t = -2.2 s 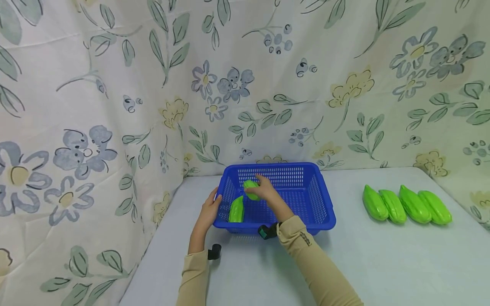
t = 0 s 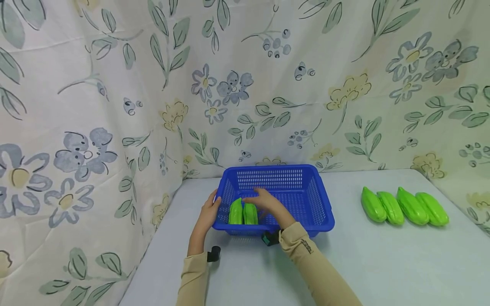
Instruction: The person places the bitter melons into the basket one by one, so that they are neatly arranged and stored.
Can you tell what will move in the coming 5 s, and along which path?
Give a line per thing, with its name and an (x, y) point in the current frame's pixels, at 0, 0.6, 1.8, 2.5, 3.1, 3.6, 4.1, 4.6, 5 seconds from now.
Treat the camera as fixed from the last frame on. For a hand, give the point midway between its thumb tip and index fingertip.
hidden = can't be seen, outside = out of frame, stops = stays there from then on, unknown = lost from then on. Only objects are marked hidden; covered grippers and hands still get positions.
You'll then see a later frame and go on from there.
right hand: (249, 196) (250, 195) (261, 181) (274, 177) (289, 177) (299, 177) (308, 176) (317, 176) (326, 174)

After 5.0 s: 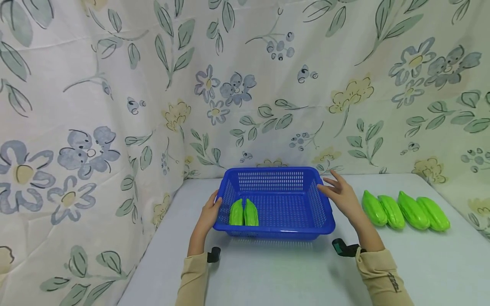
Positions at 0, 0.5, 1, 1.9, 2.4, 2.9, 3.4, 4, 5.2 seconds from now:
green bitter melon: (374, 208) (374, 208) (374, 208) (374, 208) (374, 208) (371, 207) (366, 205) (365, 204) (355, 179)
right hand: (327, 177) (336, 179) (347, 181) (376, 191) (378, 197) (378, 198) (371, 202) (372, 200) (362, 174)

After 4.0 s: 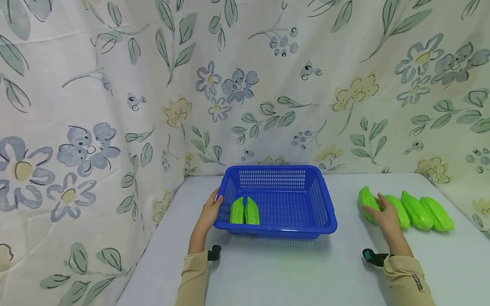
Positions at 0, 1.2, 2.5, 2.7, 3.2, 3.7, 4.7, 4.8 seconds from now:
green bitter melon: (368, 204) (359, 178) (318, 162) (312, 161) (294, 164) (283, 166) (267, 174) (267, 174)
right hand: (375, 200) (365, 173) (323, 157) (315, 157) (297, 160) (284, 161) (268, 168) (267, 169)

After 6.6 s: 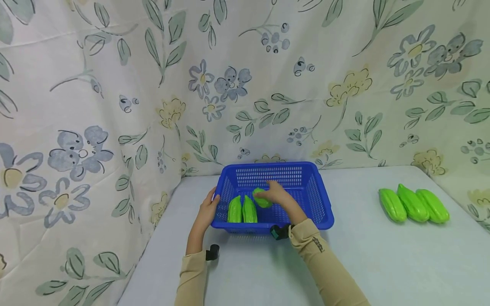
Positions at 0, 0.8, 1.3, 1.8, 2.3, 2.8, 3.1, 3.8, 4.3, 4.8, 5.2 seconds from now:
green bitter melon: (262, 198) (262, 206) (264, 211) stops
right hand: (261, 189) (260, 195) (262, 197) (265, 195) (268, 185) (274, 176) (277, 172) (291, 166) (301, 162) (313, 161) (324, 163)

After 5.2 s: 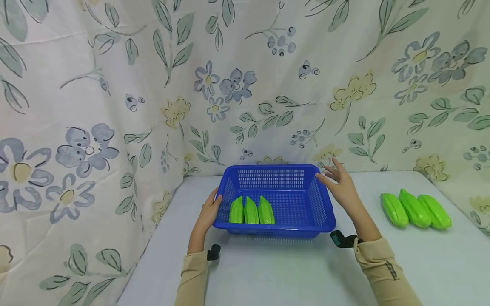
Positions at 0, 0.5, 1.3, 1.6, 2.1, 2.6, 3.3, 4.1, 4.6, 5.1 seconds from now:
green bitter melon: (394, 210) (394, 210) (394, 210) (394, 210) (394, 210) (394, 210) (390, 208) (390, 207) (382, 206) (377, 199)
right hand: (327, 166) (341, 168) (357, 176) (362, 178) (376, 182) (387, 186) (394, 192) (395, 194) (388, 200) (385, 194)

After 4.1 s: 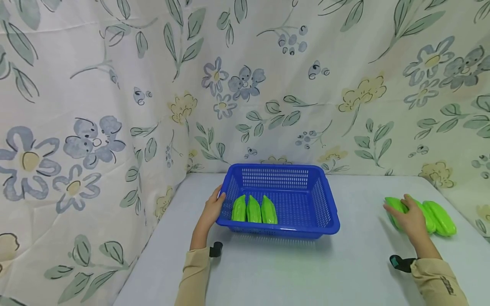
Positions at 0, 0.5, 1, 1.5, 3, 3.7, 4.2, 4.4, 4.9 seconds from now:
green bitter melon: (396, 212) (387, 210) (383, 203) (378, 194) (342, 168) (317, 165) (304, 172) (299, 174) (291, 183)
right hand: (401, 199) (393, 205) (390, 199) (383, 189) (344, 162) (320, 159) (305, 165) (300, 167) (292, 176)

